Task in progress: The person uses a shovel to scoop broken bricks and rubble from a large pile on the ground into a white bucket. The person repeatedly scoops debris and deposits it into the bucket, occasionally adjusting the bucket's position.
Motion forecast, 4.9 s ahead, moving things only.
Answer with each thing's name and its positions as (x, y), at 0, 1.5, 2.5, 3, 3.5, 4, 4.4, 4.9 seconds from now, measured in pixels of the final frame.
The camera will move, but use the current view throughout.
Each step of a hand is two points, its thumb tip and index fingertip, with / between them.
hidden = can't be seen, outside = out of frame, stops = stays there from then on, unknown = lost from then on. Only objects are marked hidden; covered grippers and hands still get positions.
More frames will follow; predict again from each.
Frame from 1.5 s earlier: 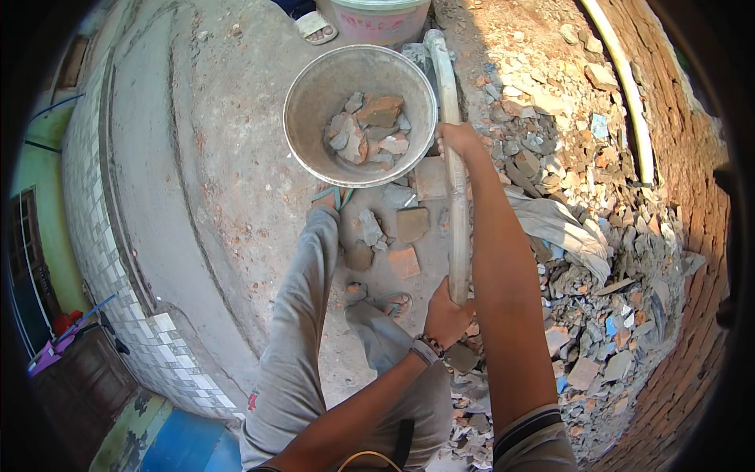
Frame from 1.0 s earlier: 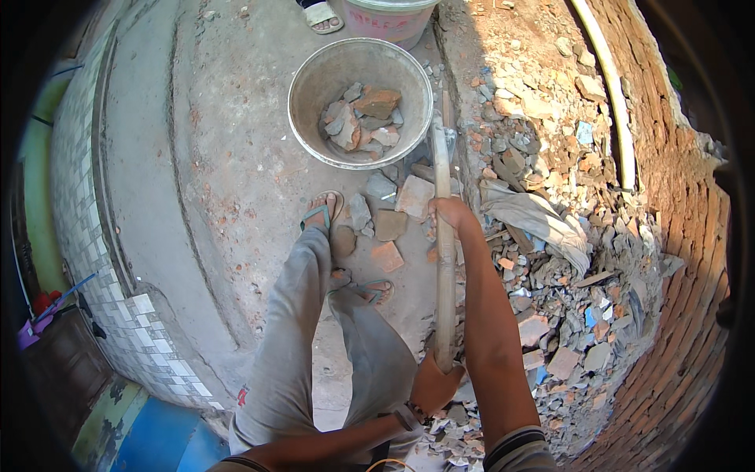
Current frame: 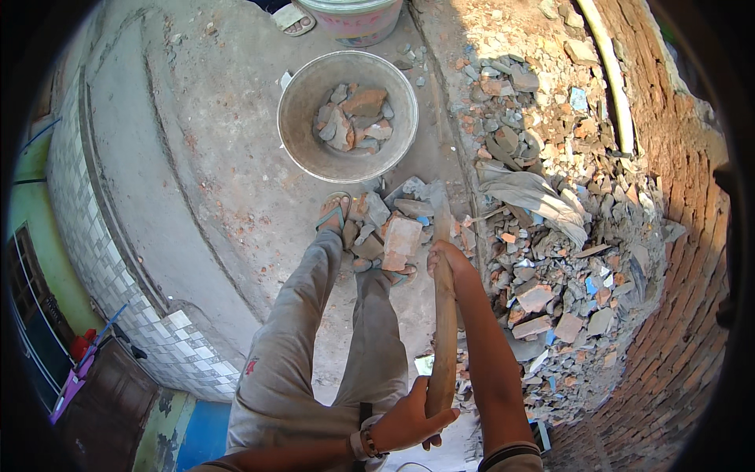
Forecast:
wooden-handled shovel (hoe): (445, 295) (350, 361) (468, 285) (460, 334) (294, 436) (385, 366) (325, 277) (471, 245)
left hand: (458, 414)/(438, 398) (244, 413)/(213, 362) (520, 324)/(529, 313) (475, 407)/(476, 390) unknown
right hand: (432, 247)/(434, 249) (374, 324)/(371, 327) (448, 265)/(448, 271) (456, 291)/(454, 295) (349, 334)/(347, 342) (426, 317)/(423, 321) (327, 260)/(327, 264) (444, 225)/(442, 229)

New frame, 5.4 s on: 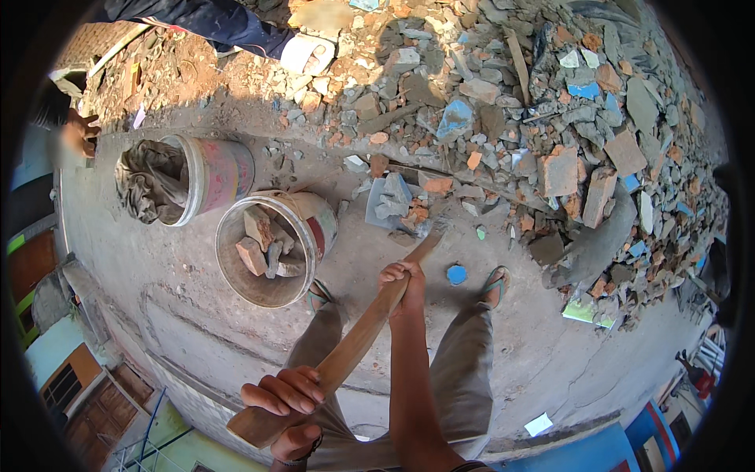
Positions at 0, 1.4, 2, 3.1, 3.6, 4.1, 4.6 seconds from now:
wooden-handled shovel (hoe): (375, 316) (432, 348) (479, 281) (289, 418) (369, 316) (435, 275) (256, 401)
left hand: (322, 432)/(275, 407) (430, 350)/(409, 351) (495, 371)/(466, 367) (159, 467)/(162, 466) (310, 304)/(291, 299) (419, 383)/(376, 362) outside
right hand: (403, 261)/(405, 267) (447, 324)/(447, 327) (477, 233)/(480, 236) (364, 359)/(361, 363) (411, 301)/(413, 304) (444, 229)/(448, 235) (304, 342)/(308, 344)

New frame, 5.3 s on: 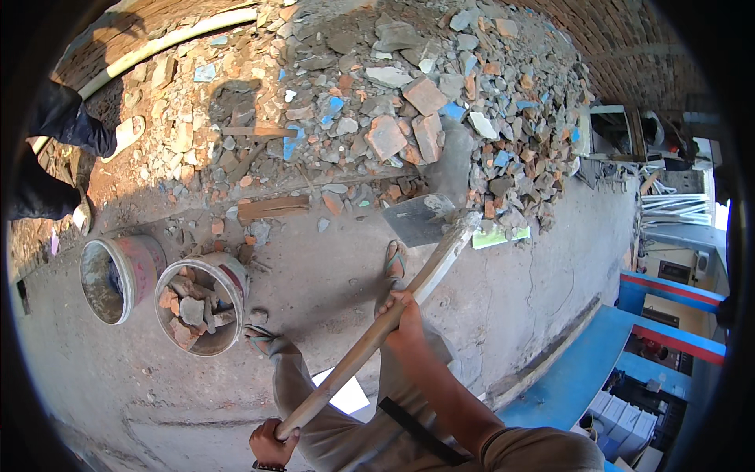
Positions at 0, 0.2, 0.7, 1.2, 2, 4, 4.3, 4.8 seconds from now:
wooden-handled shovel (hoe): (380, 330) (453, 314) (524, 257) (508, 280) (457, 282) (416, 297) (414, 283) (399, 306)
large grey concrete and brick chunk: hidden hidden hidden hidden (484, 255) (213, 312) stops
square orange brick with mortar: (386, 137) (386, 137) (386, 137) (386, 137) (386, 137) (386, 137) (385, 129) (251, 269)
left hand: (297, 429)/(281, 426) (377, 413)/(366, 404) (506, 264)/(503, 261) (492, 292)/(486, 289) (425, 307)/(417, 302) (420, 338)/(415, 343) (419, 324)/(411, 332) (404, 327)/(404, 334)
right hand: (397, 293)/(395, 298) (467, 287)/(464, 290) (537, 244)/(535, 247) (513, 268)/(514, 270) (488, 252)/(503, 254) (373, 198)/(393, 178) (376, 150)/(401, 119) (242, 272)/(247, 269)

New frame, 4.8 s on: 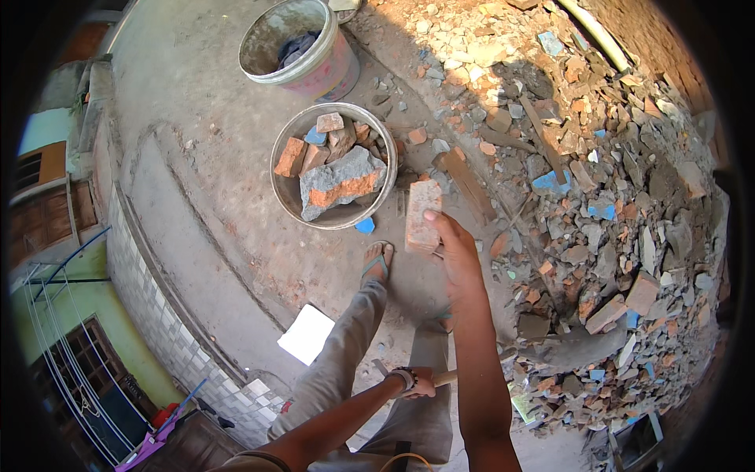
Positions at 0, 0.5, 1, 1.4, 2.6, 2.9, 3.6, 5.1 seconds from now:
wooden-handled shovel (hoe): (448, 378) (448, 372) (469, 366) (471, 366) (491, 412) (486, 426) (470, 422) (495, 405)
square orange brick with mortar: (423, 215) (366, 142) (366, 142) (366, 142) (366, 142) (366, 142) hidden hidden
flat brown brick slab: (642, 294) (642, 294) (642, 294) (490, 284) (360, 216) stops
left hand: (430, 393)/(422, 395) (431, 392)/(421, 387) (438, 389)/(428, 390) (441, 390)/(435, 392) (457, 424)/(443, 415) (408, 341)/(403, 334) (425, 356)/(420, 340) (373, 299)/(363, 284)
right hand: (433, 217)/(426, 213) (532, 208)/(550, 215) (608, 301)/(618, 314) (511, 309)/(530, 288) (487, 420)/(478, 424) (482, 425)/(479, 428) (474, 405)/(471, 410) (493, 397)/(494, 400)

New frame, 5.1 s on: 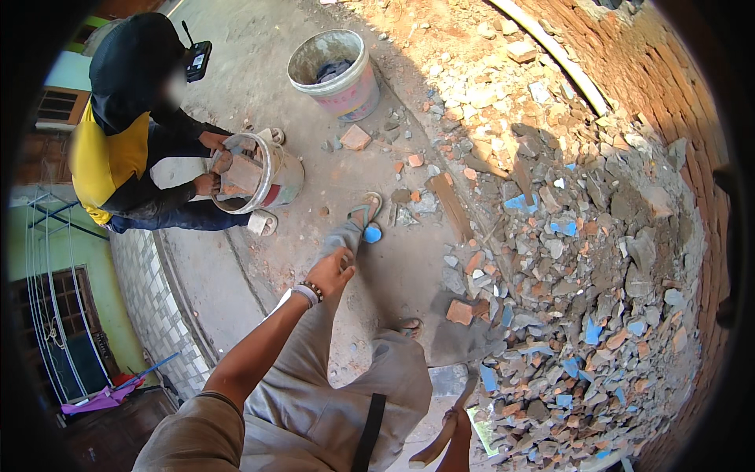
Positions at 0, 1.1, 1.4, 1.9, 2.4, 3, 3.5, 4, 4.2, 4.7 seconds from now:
wooden-handled shovel (hoe): (455, 415) (467, 314) (476, 349) (517, 372) (393, 170) (408, 184) (499, 325) (425, 178) (370, 84) (373, 86)
white bucket with pink print: (334, 74) (358, 88) (388, 140) (377, 192) (261, 276) (262, 338) (269, 336) (253, 304) (256, 283) (266, 277)
left hand: (354, 268)/(348, 256) (373, 130)/(374, 118) (400, 192)/(404, 182) (365, 239)/(360, 222) (276, 319)/(263, 316) (265, 366)/(249, 366) (270, 371)/(259, 365) (255, 343)/(244, 337) (252, 324)/(242, 323) (263, 318)/(255, 318)
right hand: (455, 407)/(455, 410) (434, 399)/(433, 391) (437, 435)/(437, 428) (480, 454)/(485, 449) (390, 191)/(393, 190) (412, 203)/(417, 208) (498, 364)/(510, 364) (432, 235)/(441, 230) (396, 117)/(406, 110) (410, 105)/(417, 102)

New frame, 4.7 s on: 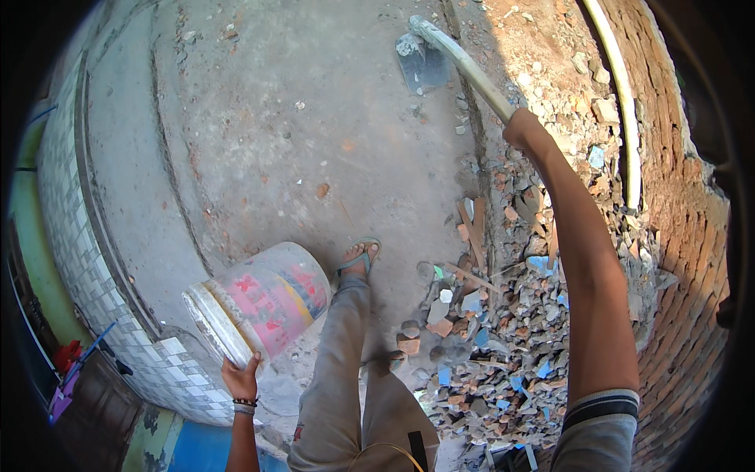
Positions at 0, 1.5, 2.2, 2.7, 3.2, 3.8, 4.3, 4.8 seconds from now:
wooden-handled shovel (hoe): (472, 73) (480, 289) (501, 276) (516, 358) (467, 402) (393, 452) (351, 436) (397, 420)
white bucket with pink print: (257, 304) (281, 366) (281, 357) (286, 382) (329, 310) (472, 196) (472, 206) (472, 206)
left hand: (257, 356)/(241, 350) (266, 378)/(242, 369) (265, 384)/(248, 376) (266, 395)/(249, 383) (311, 346)/(309, 329) (424, 239)/(438, 232) (421, 400)/(439, 374) (431, 456)/(428, 457)
right hand: (512, 133)/(516, 129) (481, 356)/(493, 354) (513, 331)/(522, 321) (514, 424)/(522, 416) (447, 466)/(453, 461) (383, 468)/(379, 469) (357, 435)/(354, 437) (364, 399)/(366, 398)

